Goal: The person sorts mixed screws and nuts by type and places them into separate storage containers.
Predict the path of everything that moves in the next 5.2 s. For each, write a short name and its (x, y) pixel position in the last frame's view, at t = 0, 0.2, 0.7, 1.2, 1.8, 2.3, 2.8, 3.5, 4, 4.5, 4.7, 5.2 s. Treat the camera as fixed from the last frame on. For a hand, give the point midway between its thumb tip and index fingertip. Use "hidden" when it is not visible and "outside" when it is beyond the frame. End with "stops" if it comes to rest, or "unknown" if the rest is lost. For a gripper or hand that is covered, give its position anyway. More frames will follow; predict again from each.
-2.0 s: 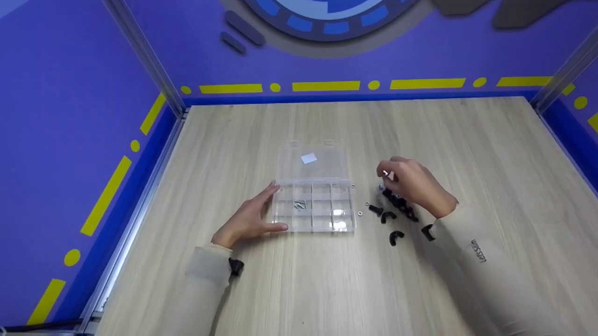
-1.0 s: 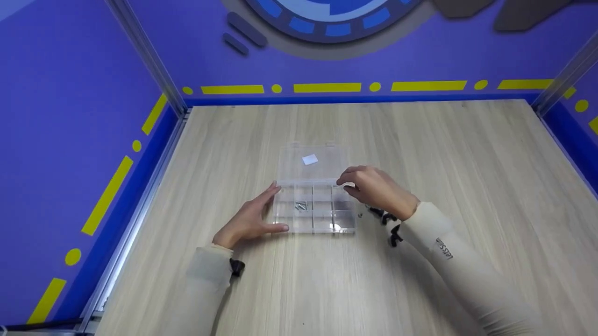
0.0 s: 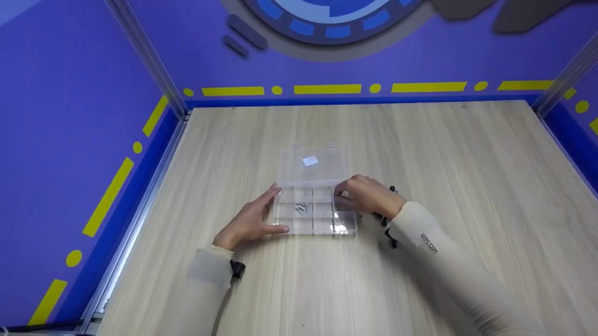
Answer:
large silver nut: (382, 190) (382, 190) (382, 190) (382, 190) (382, 190) (380, 188) (378, 188) (377, 188) (369, 183) (349, 185) (342, 190) (337, 193)
right hand: (340, 203) (340, 204) (342, 206) (358, 183) (384, 189) (382, 192) (382, 194) (380, 191) (369, 188) (352, 190) (347, 195) (342, 202)

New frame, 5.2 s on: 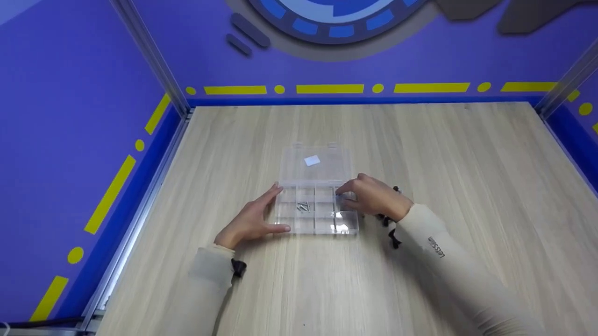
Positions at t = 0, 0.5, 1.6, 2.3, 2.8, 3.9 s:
large silver nut: hidden hidden hidden (401, 195) (399, 190) (390, 182)
right hand: (343, 202) (343, 205) (386, 188) (403, 191) (400, 191) (392, 184)

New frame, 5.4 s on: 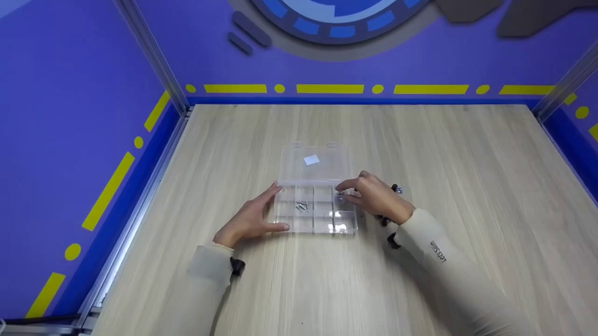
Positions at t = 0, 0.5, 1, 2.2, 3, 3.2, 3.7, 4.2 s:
right hand: (343, 198) (340, 205) (340, 207) (401, 185) (400, 194) (400, 194) (404, 191) (402, 188)

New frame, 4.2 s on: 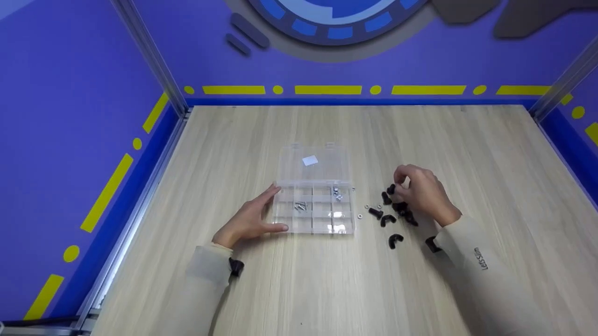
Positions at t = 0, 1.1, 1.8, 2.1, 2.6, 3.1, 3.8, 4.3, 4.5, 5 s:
large silver nut: (396, 184) (348, 183) (340, 192) stops
right hand: (400, 188) (354, 192) (350, 200) (350, 200) (351, 201) (363, 185) (382, 208) stops

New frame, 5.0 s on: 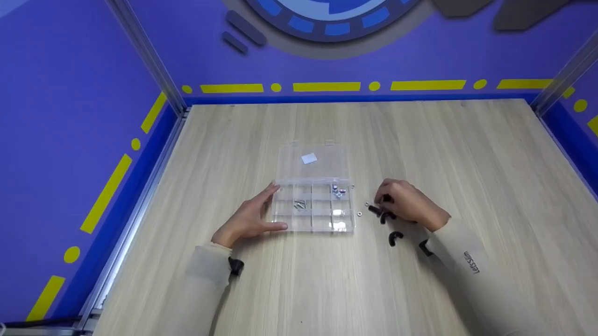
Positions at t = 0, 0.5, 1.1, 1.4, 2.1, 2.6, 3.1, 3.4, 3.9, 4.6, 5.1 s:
small silver nut: (377, 202) (376, 198) (364, 183) (344, 184) (285, 214) (282, 224) stops
right hand: (382, 207) (383, 203) (368, 187) (347, 190) (296, 219) (296, 232) (295, 231) (296, 232) (307, 205) (362, 197) (368, 204)

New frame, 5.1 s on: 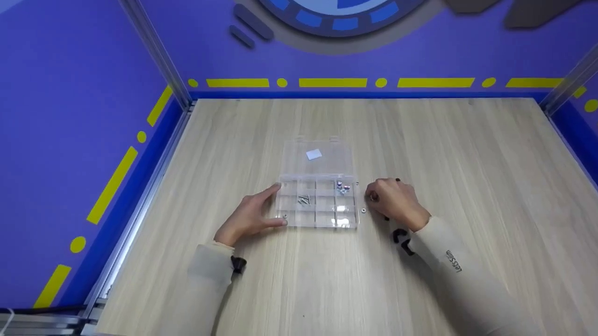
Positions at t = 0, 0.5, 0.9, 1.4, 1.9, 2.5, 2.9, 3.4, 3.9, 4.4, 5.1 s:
small silver nut: (368, 200) (368, 200) (368, 200) (364, 195) (355, 192) (324, 193) (299, 201) (285, 215) stops
right hand: (372, 201) (374, 203) (374, 203) (371, 201) (359, 197) (336, 195) (314, 203) (300, 218) (301, 225) (299, 227) (302, 206)

